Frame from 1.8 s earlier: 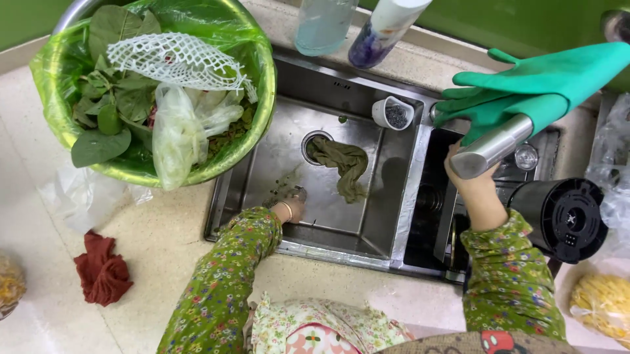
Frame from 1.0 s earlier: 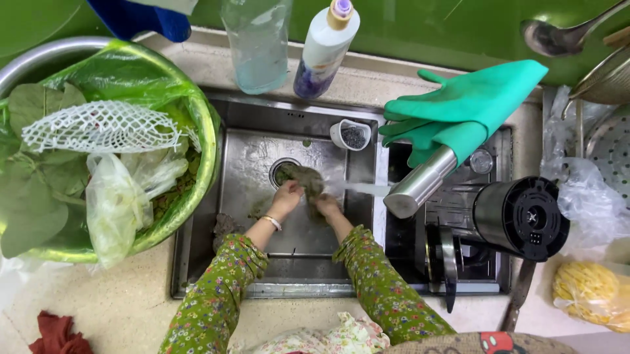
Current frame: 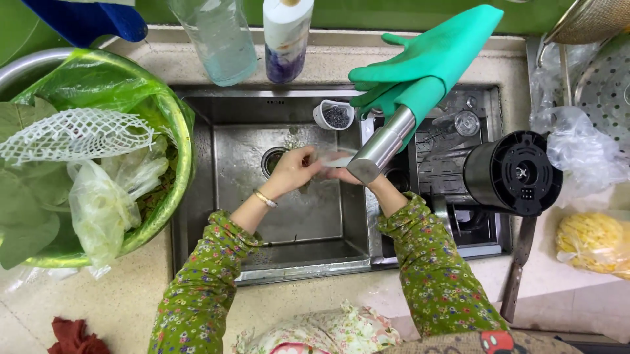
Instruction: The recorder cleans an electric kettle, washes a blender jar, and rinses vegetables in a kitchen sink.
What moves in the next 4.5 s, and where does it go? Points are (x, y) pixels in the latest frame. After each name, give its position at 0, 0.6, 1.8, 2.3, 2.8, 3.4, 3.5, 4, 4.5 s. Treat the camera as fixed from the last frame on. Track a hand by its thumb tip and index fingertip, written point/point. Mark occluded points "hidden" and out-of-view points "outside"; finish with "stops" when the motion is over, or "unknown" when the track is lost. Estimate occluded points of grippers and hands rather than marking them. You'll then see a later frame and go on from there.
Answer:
olive-green dishcloth: hidden hidden hidden (299, 167) (291, 160) (275, 174) stops
clear soap bottle with blue flip cap: (217, 37) (217, 37) (217, 37) (217, 37) (217, 37) (217, 37) (217, 37) (187, 12) (239, 158)
white and purple bottle: (286, 37) (286, 37) (286, 37) (286, 37) (286, 37) (265, 32) (262, 21) outside outside
left hand: (320, 160)/(315, 156) (304, 144)/(317, 142) (297, 144)/(307, 156) (273, 163)/(284, 159) (252, 181)/(265, 173) (289, 69)/(236, 29) (298, 54)/(235, 5) (222, 40)/(165, 29) (260, 168)/(219, 148)
right hand: (329, 170)/(320, 159) (314, 149)/(317, 141) (294, 163)/(296, 170) (327, 165)/(328, 141) (335, 186)/(340, 170) (362, 129)/(390, 112) (378, 116)/(395, 98) (310, 149)/(313, 120) (260, 90)/(256, 56)

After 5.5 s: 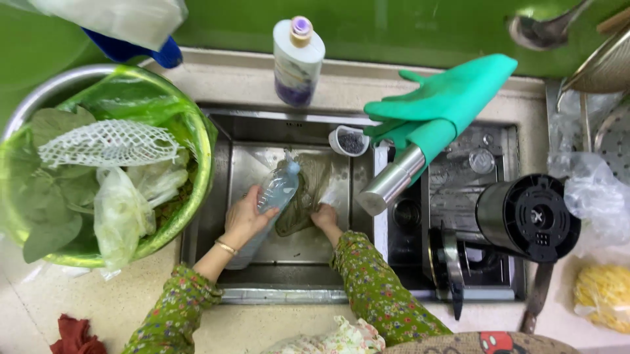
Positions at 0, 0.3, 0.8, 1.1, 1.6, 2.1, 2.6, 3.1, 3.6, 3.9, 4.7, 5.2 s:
olive-green dishcloth: (305, 195) (293, 194) (318, 189) (314, 196) (311, 205) (320, 218) (325, 224) (333, 210) (323, 210) (314, 201) (318, 207) (313, 216)
clear soap bottle with blue flip cap: (266, 211) (253, 105) (256, 72) stops
left hand: (276, 213)/(260, 196) (273, 116)/(235, 102) (282, 118)/(248, 118) (324, 196)/(333, 200) (321, 203)/(329, 206) (323, 210)/(330, 214) (306, 209)/(315, 220) (308, 206)/(319, 211) (324, 210)/(332, 210) (324, 208)/(335, 208) (309, 202)/(318, 206) (307, 192)/(325, 197)
right hand: (309, 211)/(317, 208) (308, 192)/(300, 195) (324, 179)/(321, 176) (331, 181)/(335, 189) (327, 198)/(326, 206) (333, 206)/(333, 206) (301, 214)/(304, 213) (330, 209)/(324, 216) (329, 196)/(328, 203) (326, 206)/(329, 209) (314, 210)/(317, 208) (302, 219)/(313, 206)

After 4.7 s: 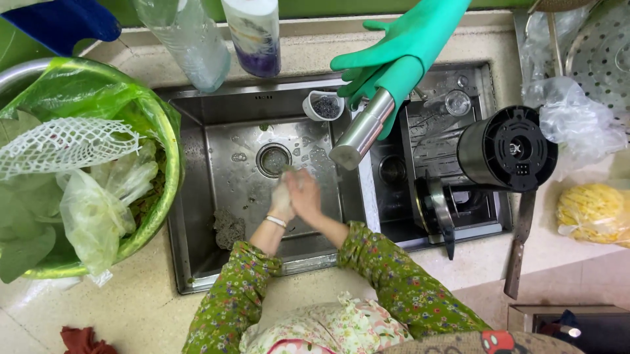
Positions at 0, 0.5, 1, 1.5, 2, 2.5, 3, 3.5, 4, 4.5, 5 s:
olive-green dishcloth: (288, 175) (283, 183) (294, 188) (267, 178) (291, 179) (298, 171) (299, 178) (277, 176) (289, 183) (270, 180) (299, 176)
left hand: (284, 175)/(294, 178) (278, 164)/(297, 166) (289, 174)/(298, 179) (265, 167)/(281, 164) (295, 182)/(299, 173) (277, 167)/(292, 168) (300, 173)/(309, 167) (274, 169)/(286, 161) (295, 170)/(296, 173) (269, 167)/(276, 179) (292, 179)/(292, 174)
right hand: (286, 180)/(290, 178) (275, 191)/(286, 177) (292, 159)/(295, 172) (261, 184)/(268, 189) (300, 152)/(299, 163) (277, 180)/(276, 174) (291, 160)/(290, 162) (277, 178)/(286, 167) (296, 154)/(295, 170) (268, 179)/(270, 178) (321, 150)/(314, 157)

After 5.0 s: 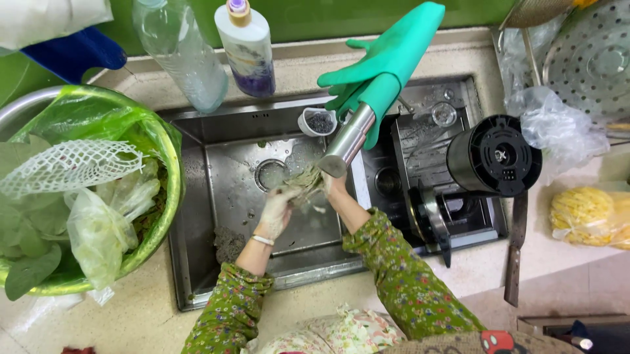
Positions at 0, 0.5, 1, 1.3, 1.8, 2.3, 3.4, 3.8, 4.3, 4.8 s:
olive-green dishcloth: (303, 184) (277, 182) (303, 182) (312, 160) (323, 172) (333, 183) (310, 174) (285, 176) (294, 180) (302, 183)
metal faucet lever: (406, 105) (406, 105) (406, 105) (411, 103) (414, 88) stops
left hand: (296, 187)/(296, 183) (273, 168)/(282, 175) (297, 173)/(308, 172) (320, 174)/(313, 155) (324, 172)/(320, 158) (331, 165)/(331, 156) (303, 164)/(312, 158) (286, 172)/(299, 177) (297, 166)/(309, 164) (293, 159)/(306, 167)
right hand: (323, 159)/(317, 165) (284, 182)/(292, 170) (307, 152)/(315, 160) (369, 115)/(364, 114) (299, 146)/(289, 155) (327, 156)/(316, 138) (316, 151)/(308, 158) (283, 178)/(286, 176) (297, 159)/(295, 165) (314, 159)/(302, 165)

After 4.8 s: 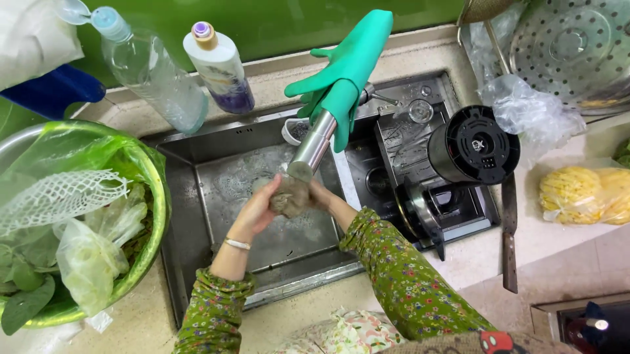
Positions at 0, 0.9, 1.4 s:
olive-green dishcloth: (291, 198) (285, 186) (282, 180)
left hand: (276, 176)/(291, 182) (271, 170)/(286, 170) (273, 178)/(275, 172)
right hand: (301, 172)/(290, 179) (275, 171)/(275, 169) (291, 163)/(285, 168)

